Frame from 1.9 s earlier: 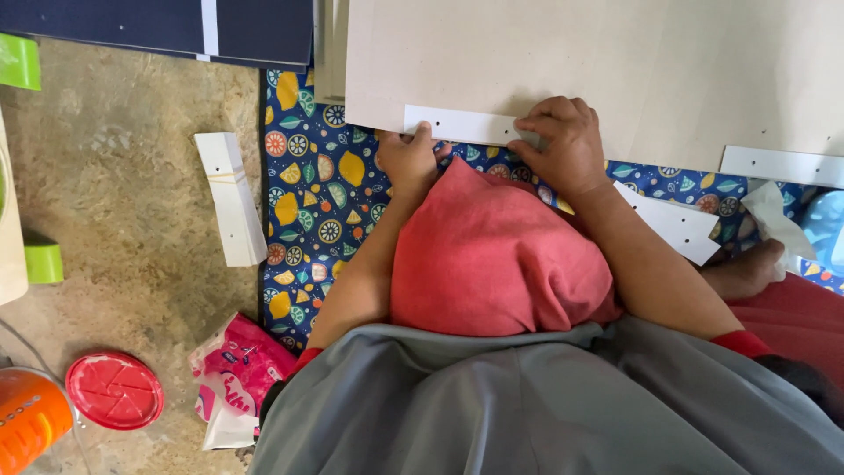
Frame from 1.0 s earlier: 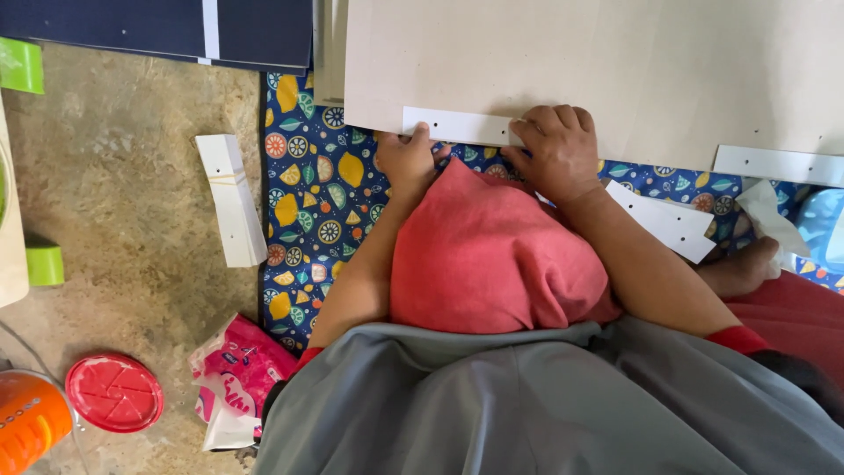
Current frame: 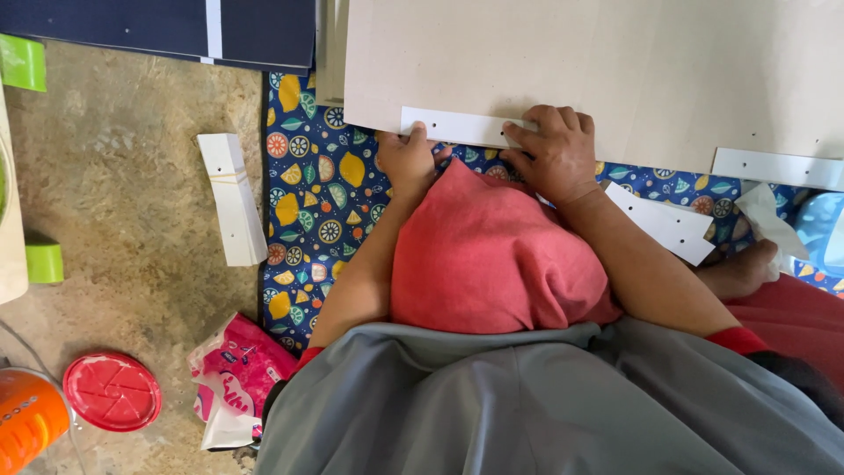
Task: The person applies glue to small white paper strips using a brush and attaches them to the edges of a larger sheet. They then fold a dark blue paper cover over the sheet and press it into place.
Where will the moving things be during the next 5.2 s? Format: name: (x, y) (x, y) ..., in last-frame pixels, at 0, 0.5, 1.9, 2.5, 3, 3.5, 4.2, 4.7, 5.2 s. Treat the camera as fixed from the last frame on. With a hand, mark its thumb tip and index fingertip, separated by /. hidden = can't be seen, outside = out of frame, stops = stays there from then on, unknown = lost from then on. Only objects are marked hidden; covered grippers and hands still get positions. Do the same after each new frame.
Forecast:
large paper sheet, navy POLO print with beige back: (607, 75) (606, 75) (604, 74) (603, 73) (604, 69) (616, 52) (630, 36) stops
white paper strip with two holes: (468, 128) (470, 127) (471, 129) (469, 128) (472, 122) (483, 99) (494, 93) stops
left hand: (414, 126)/(397, 123) (418, 125)/(399, 123) (425, 126)/(402, 121) (417, 128)/(396, 123) (423, 122)/(403, 118) (464, 133)/(457, 108) (478, 125)/(474, 84) (471, 116)/(477, 89) (465, 112)/(480, 88)
right hand: (502, 150)/(505, 125) (504, 151)/(505, 127) (508, 148)/(510, 125) (506, 148)/(508, 126) (515, 141)/(516, 118) (518, 125)/(529, 94) (491, 127)/(502, 85) (475, 135)/(490, 89) (527, 125)/(544, 91)

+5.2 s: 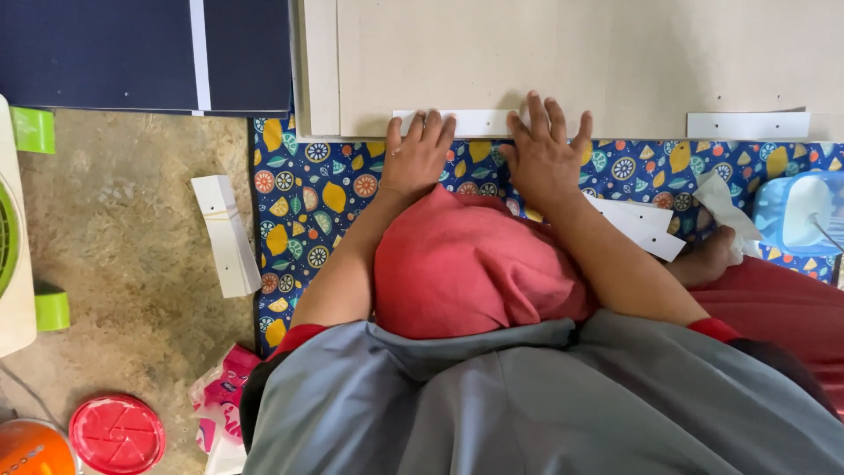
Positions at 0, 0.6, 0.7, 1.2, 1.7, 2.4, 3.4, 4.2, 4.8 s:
large paper sheet, navy POLO print with beige back: (591, 66) (591, 66) (591, 66) (591, 66) (591, 66) (591, 66) outside outside outside
left hand: (442, 139)/(453, 116) (446, 140)/(454, 116) (447, 142)/(454, 115) (445, 142)/(452, 111) (438, 144)/(451, 111) (678, 174)/(706, 131) (667, 163)/(688, 154) (720, 133)/(728, 90) (727, 144)/(748, 85)
right hand: (502, 146)/(514, 114) (508, 145)/(526, 98) (506, 147)/(517, 102) (466, 167)/(467, 109) (493, 153)/(508, 101) (763, 179)/(759, 136) outside (766, 131)/(771, 116) (798, 111)/(819, 54)

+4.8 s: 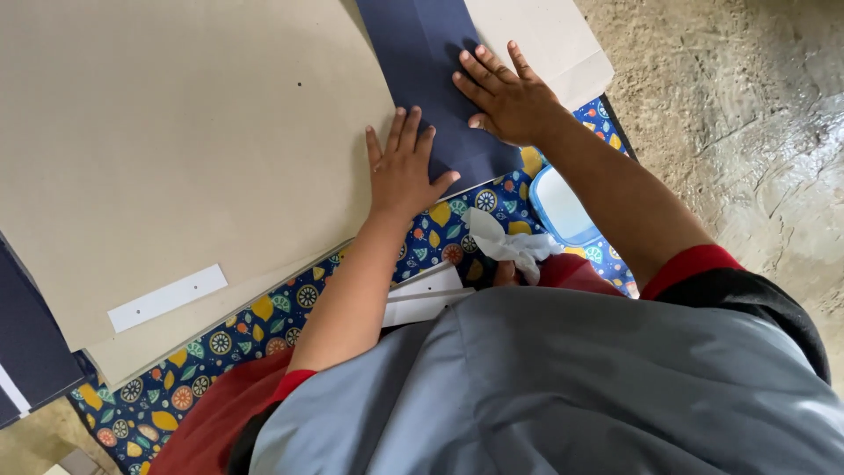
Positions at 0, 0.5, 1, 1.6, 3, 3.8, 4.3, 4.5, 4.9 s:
large paper sheet, navy POLO print with beige back: (237, 132) (238, 131) (222, 120) (226, 201) (230, 306) (227, 273) (233, 291) (234, 277) (251, 261)
white paper strip with two holes: (167, 298) (167, 298) (155, 307) (99, 375) outside (15, 332) (11, 390) (7, 393) (14, 387)
left hand: (452, 172)/(427, 130) (451, 169)/(441, 124) (470, 178)/(472, 136) (326, 306)/(343, 279) outside outside outside outside outside
right hand: (466, 124)/(456, 76) (501, 140)/(509, 104) (494, 135)/(503, 108) (385, 228)/(367, 201) (330, 324)/(349, 311) (519, 140)/(507, 136) (400, 263)/(415, 246) (431, 217)/(453, 205) (478, 144)/(473, 126)

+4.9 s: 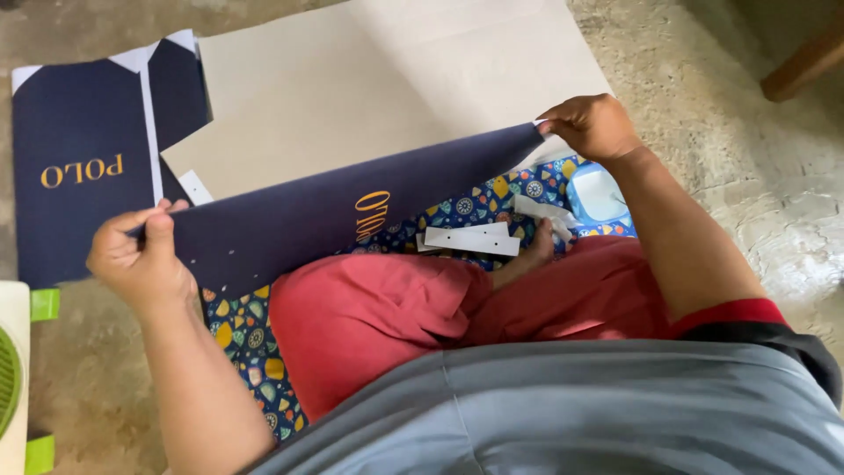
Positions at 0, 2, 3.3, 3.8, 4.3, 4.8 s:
large paper sheet, navy POLO print with beige back: (356, 185) (411, 144) (385, 131) (427, 143) (466, 151) (467, 162)
white paper strip with two holes: (196, 189) (305, 222) hidden hidden hidden hidden
left hand: (165, 211)/(150, 220) (254, 206)/(243, 207) (342, 162)/(337, 154) (488, 177)/(478, 160) (410, 194)/(383, 195) (409, 198)/(386, 198)
right hand: (542, 130)/(542, 118) (603, 163)/(594, 140) (409, 175)/(403, 185) (503, 150)/(502, 138) (523, 162)/(522, 150) (521, 168)/(519, 148)

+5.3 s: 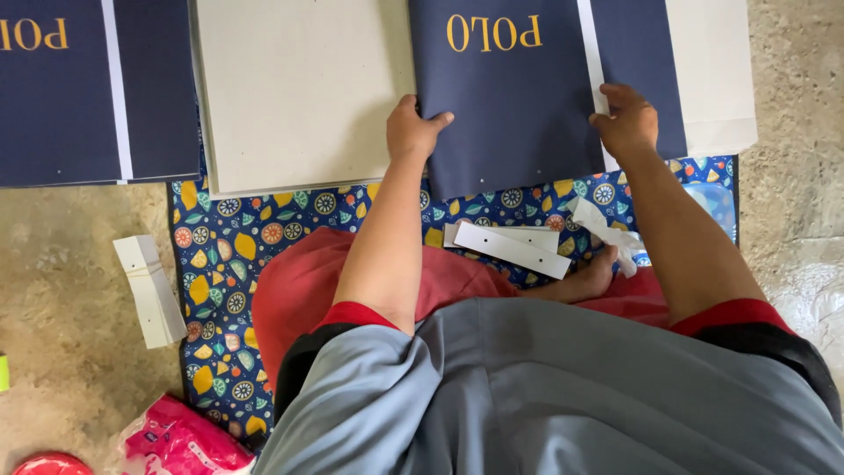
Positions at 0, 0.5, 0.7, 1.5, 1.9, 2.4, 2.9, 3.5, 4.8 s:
large paper sheet, navy POLO print with beige back: (543, 87) (574, 72) (592, 53) (409, 174) (407, 181) (410, 175) (410, 183) (418, 176) (507, 171)
left hand: (447, 116)/(423, 107) (468, 92)/(433, 67) (522, 75)/(500, 26) (530, 189)/(536, 179) (521, 188)/(539, 185) (533, 191)/(537, 182) (543, 190)/(552, 180) (568, 179)/(579, 176) (316, 207)/(317, 207)
right hand: (598, 123)/(604, 89) (475, 195)/(481, 151) (593, 168)/(579, 134) (664, 194)/(685, 153) (655, 199)/(675, 168) (658, 182)/(671, 178) (620, 189)/(628, 187) (586, 178)/(595, 181) (744, 124)/(725, 139)

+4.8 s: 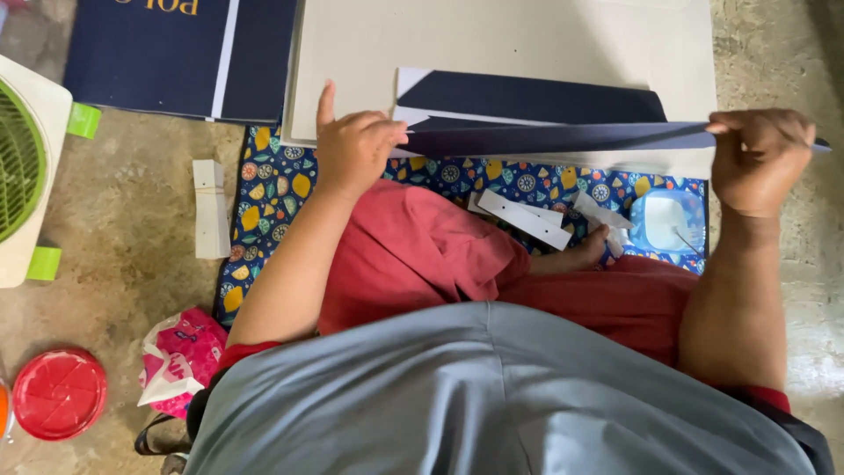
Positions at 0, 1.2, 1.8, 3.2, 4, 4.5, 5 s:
large paper sheet, navy POLO print with beige back: (554, 125) (492, 100) (456, 64) (224, 66) (244, 81) stops
left hand: (407, 128)/(406, 129) (407, 100)/(377, 111) (356, 173)/(335, 162) (328, 145)/(320, 113) (357, 181)/(355, 154) (370, 161)/(377, 138) (535, 205)/(538, 205)
right hand: (720, 122)/(708, 127) (548, 185)/(564, 189) (541, 135)/(548, 128) (330, 134)/(335, 123) (410, 178)/(406, 160) (589, 203)/(590, 203) (568, 267)/(569, 243)

